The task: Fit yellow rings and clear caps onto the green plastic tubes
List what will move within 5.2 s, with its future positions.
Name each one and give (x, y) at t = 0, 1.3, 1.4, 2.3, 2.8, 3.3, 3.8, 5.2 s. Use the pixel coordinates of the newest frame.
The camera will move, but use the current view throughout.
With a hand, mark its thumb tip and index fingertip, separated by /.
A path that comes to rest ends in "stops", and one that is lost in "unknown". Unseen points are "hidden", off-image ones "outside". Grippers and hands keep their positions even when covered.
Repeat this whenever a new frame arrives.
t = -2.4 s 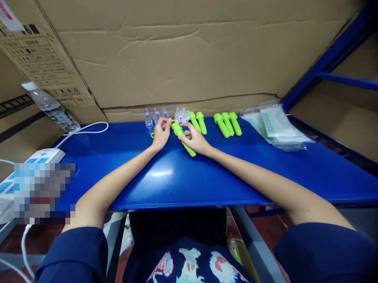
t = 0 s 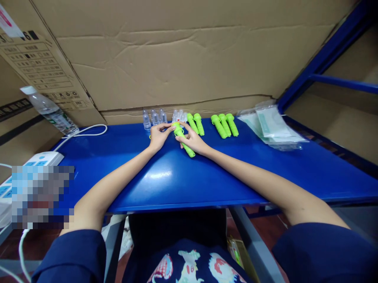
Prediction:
right hand: (175, 139)/(176, 124) (177, 132)/(183, 125) (176, 133)/(183, 125) (175, 136)/(182, 127) (175, 135)/(182, 126) (175, 137)/(184, 126) stops

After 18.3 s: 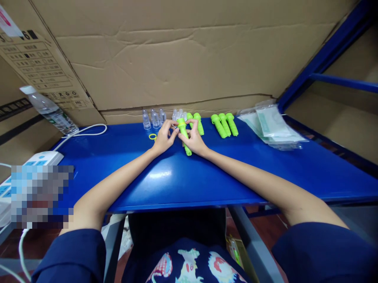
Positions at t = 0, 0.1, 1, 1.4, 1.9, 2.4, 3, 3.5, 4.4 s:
left hand: (180, 129)/(179, 125) (179, 128)/(179, 126) (179, 131)/(181, 125) (178, 133)/(179, 125) (178, 134)/(182, 125) (179, 133)/(185, 123) (179, 134)/(179, 122) (179, 133)/(182, 122) (183, 137)/(179, 115)

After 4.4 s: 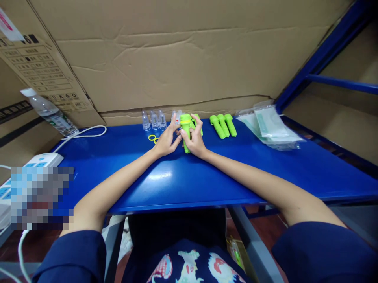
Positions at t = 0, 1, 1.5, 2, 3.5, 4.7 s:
green plastic tube: (186, 132) (186, 132) (186, 132) (185, 131) (187, 129) (203, 125)
yellow plastic ring: (185, 122) (184, 123) (186, 120) (183, 119) (183, 120) (202, 119)
left hand: (182, 138)/(177, 116) (181, 139)/(180, 123) (182, 138)/(183, 121) (179, 136)/(178, 117) (177, 133)/(178, 123) (175, 136)/(181, 130)
right hand: (180, 132)/(190, 114) (178, 133)/(188, 124) (178, 132)/(188, 122) (178, 131)/(186, 119) (179, 131)/(180, 125) (203, 124)/(203, 121)

